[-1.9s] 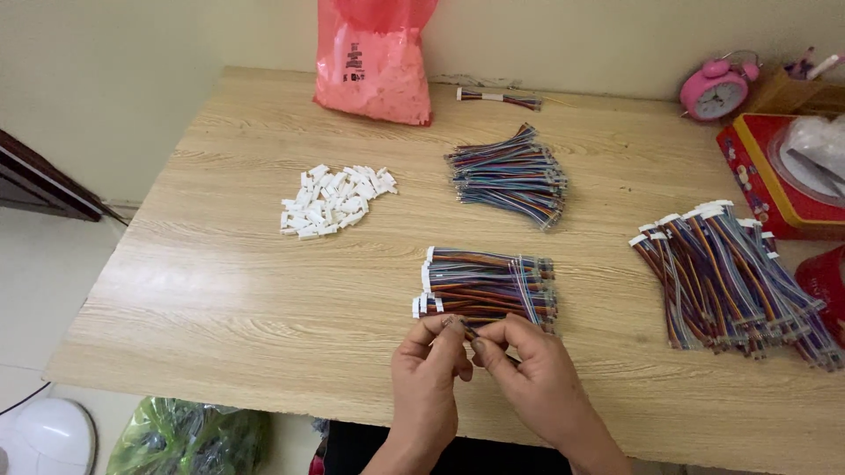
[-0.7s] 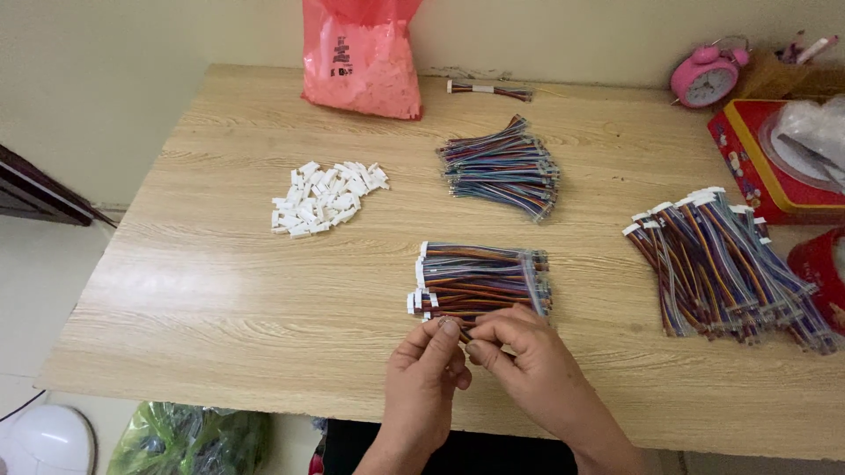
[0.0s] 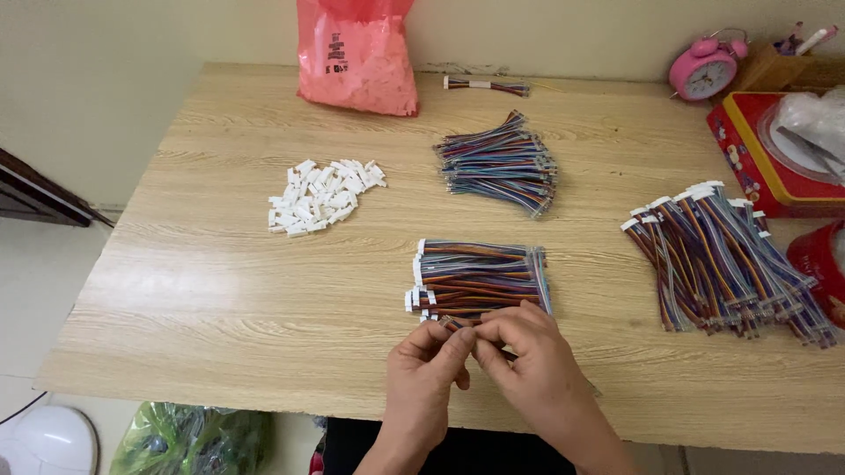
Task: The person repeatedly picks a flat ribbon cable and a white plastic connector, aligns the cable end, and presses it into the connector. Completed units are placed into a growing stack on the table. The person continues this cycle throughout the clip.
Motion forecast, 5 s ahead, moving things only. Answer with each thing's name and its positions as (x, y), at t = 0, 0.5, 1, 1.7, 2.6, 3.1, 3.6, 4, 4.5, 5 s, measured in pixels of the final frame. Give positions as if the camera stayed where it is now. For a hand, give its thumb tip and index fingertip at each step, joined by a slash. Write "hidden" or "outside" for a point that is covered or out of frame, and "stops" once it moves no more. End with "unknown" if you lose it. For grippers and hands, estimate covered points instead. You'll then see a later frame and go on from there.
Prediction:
left hand: (466, 334)/(466, 341) (450, 325)/(458, 335) (438, 320)/(456, 328) (449, 332)/(457, 334) (447, 337)/(451, 340) (441, 332)/(455, 331) (435, 325)/(458, 317) (452, 334)/(464, 329) (451, 336)/(464, 335) (440, 331)/(463, 329)
right hand: (476, 344)/(480, 338) (472, 343)/(471, 348) (478, 347)/(479, 355) (478, 348)/(477, 352) (478, 358)/(477, 362) (479, 355)/(478, 361) (483, 341)/(484, 353) (478, 347)/(475, 355) (477, 356)/(478, 364) (466, 338)/(464, 347)

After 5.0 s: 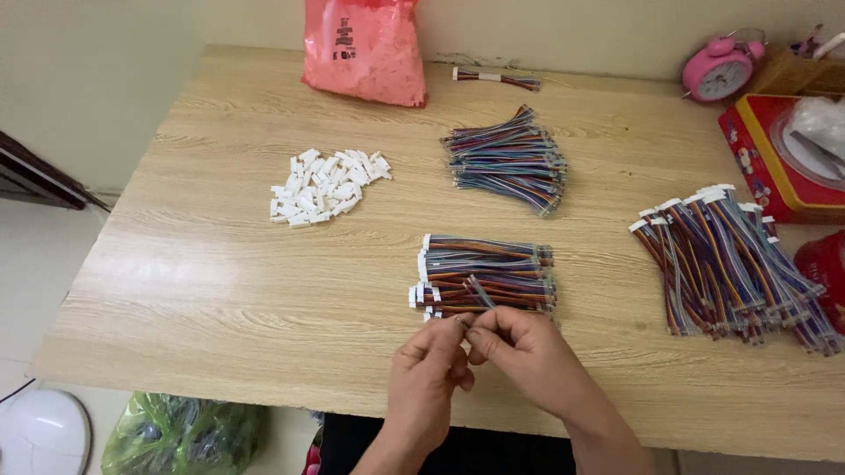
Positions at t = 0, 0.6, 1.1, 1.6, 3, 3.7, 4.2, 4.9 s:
multicolored ribbon cable: (510, 343) (504, 329) (482, 279) (480, 270) (531, 348) (547, 350) stops
left hand: (447, 325)/(469, 325) (441, 315)/(455, 317) (408, 261)/(415, 258) (351, 202)/(349, 197) (437, 330)/(454, 308) (442, 334)/(452, 312) (441, 333)/(454, 310) (445, 340)/(455, 316)
right hand: (473, 334)/(470, 343) (469, 327)/(466, 334) (451, 283)/(451, 289) (452, 270)/(453, 279) (472, 350)/(478, 359) (479, 354)/(483, 351) stops

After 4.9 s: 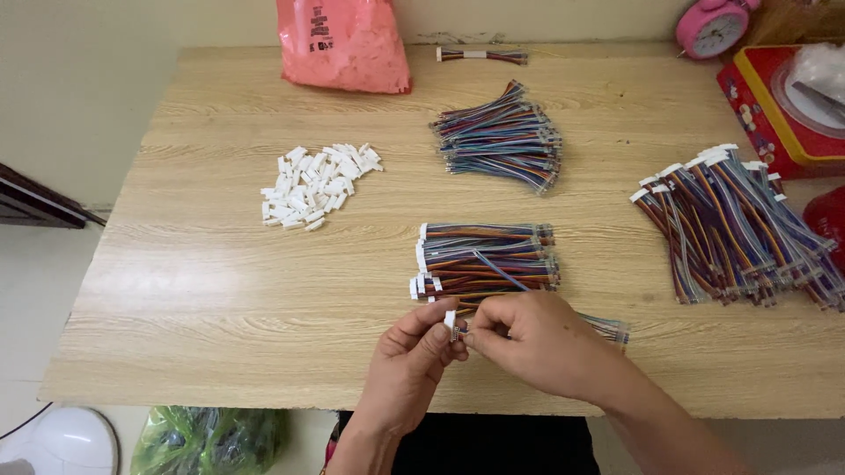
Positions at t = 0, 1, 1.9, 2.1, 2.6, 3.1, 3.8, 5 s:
multicolored ribbon cable: (541, 326) (547, 322) (537, 321) (538, 317) (533, 315) (532, 324) (530, 317) (492, 289)
left hand: (443, 329)/(451, 305) (453, 330)/(458, 308) (446, 330)/(456, 309) (450, 333)/(457, 311) (449, 333)/(457, 311) (440, 326)/(450, 306) (442, 326)/(449, 306) (484, 311)/(475, 294)
right hand: (473, 337)/(482, 339) (473, 337)/(483, 336) (471, 330)/(480, 334) (471, 331)/(477, 330) (471, 343)/(482, 347) (457, 339)/(463, 338) (468, 330)/(473, 326) (522, 298)/(519, 303)

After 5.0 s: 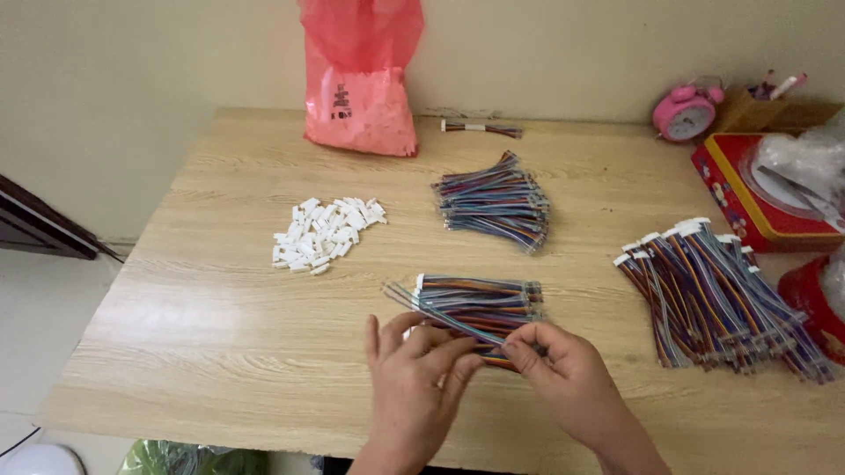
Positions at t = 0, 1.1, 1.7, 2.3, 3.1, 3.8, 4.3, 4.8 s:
multicolored ribbon cable: (482, 338) (480, 357) (483, 370) (490, 382) (495, 392) (493, 397) (493, 399) (505, 390)
left hand: (473, 358)/(465, 342) (424, 331)/(436, 344) (451, 345)/(465, 353) (447, 345)/(463, 357) (446, 346)/(468, 353) (447, 371)/(462, 345) (436, 365)/(443, 335) (441, 383)/(449, 389)
right hand: (510, 348)/(507, 353) (550, 370)/(549, 376) (468, 356)/(464, 358) (484, 365)/(490, 375) (483, 362)/(485, 370) (482, 364)/(480, 371) (484, 366)/(482, 374) (483, 365)/(487, 370)

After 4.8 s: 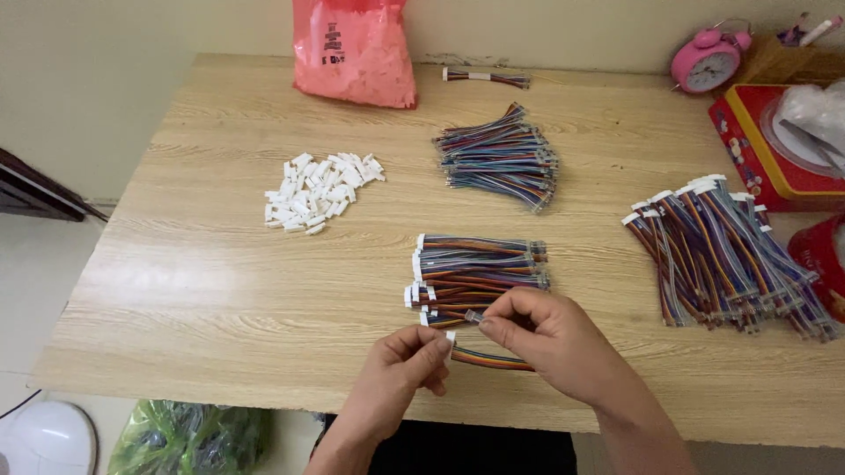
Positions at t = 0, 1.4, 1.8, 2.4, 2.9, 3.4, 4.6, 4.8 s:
multicolored ribbon cable: (508, 351) (519, 354) (520, 355) (541, 358) (542, 353) (490, 281) (477, 254) (477, 254)
white plastic connector: (450, 344) (455, 345) (456, 341) (466, 343) (467, 338) (429, 281) (427, 267) (427, 267)
multicolored ribbon cable: hidden hidden hidden hidden hidden hidden (541, 162) (493, 168)
left hand: (443, 343)/(451, 349) (446, 338)/(459, 340) (448, 340)/(462, 339) (461, 345)/(474, 344) (465, 346)/(474, 343) (429, 285)/(433, 280) (453, 321)/(452, 301) (458, 325)/(456, 301)
right hand: (487, 325)/(490, 331) (478, 347)/(492, 353) (478, 346)/(492, 350) (483, 348)/(498, 350) (477, 344)/(493, 345) (534, 218)/(542, 216) (583, 157)/(586, 150) (570, 181)/(564, 174)

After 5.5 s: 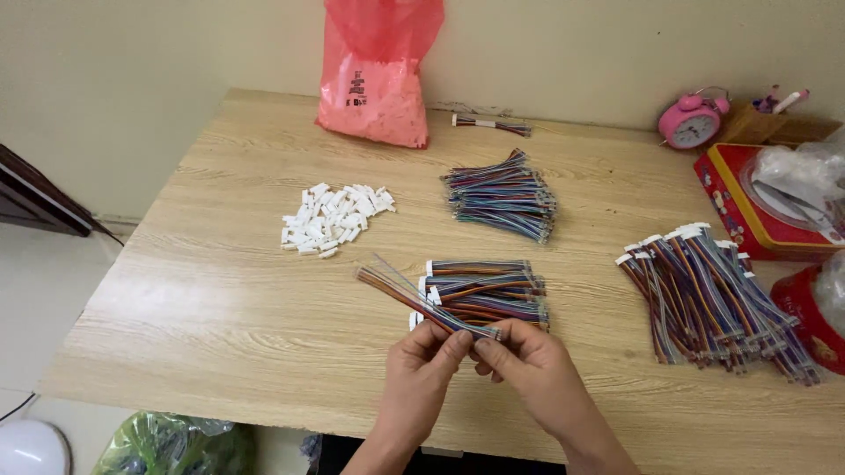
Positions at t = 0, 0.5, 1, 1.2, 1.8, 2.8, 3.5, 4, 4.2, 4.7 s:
multicolored ribbon cable: (429, 305) (436, 306) (433, 311) (441, 316) (472, 331) (497, 345) (493, 336) (477, 321) (474, 314) (482, 319)
white plastic connector: hidden hidden hidden hidden hidden hidden hidden (329, 243) (331, 241) (404, 302)
left hand: (464, 337)/(469, 340) (463, 334)/(474, 344) (455, 332)/(462, 341) (440, 321)/(445, 332) (424, 315)/(432, 321) (431, 323)/(453, 332) (444, 325)/(455, 330) (340, 260)/(328, 245) (331, 244)/(324, 237) (395, 307)/(403, 303)
right hand: (483, 348)/(477, 350) (493, 340)/(488, 346) (496, 346)/(490, 347) (504, 348)/(499, 349) (511, 339)/(513, 320) (469, 342)/(469, 354) (471, 336)/(465, 347) (454, 323)/(455, 334) stops

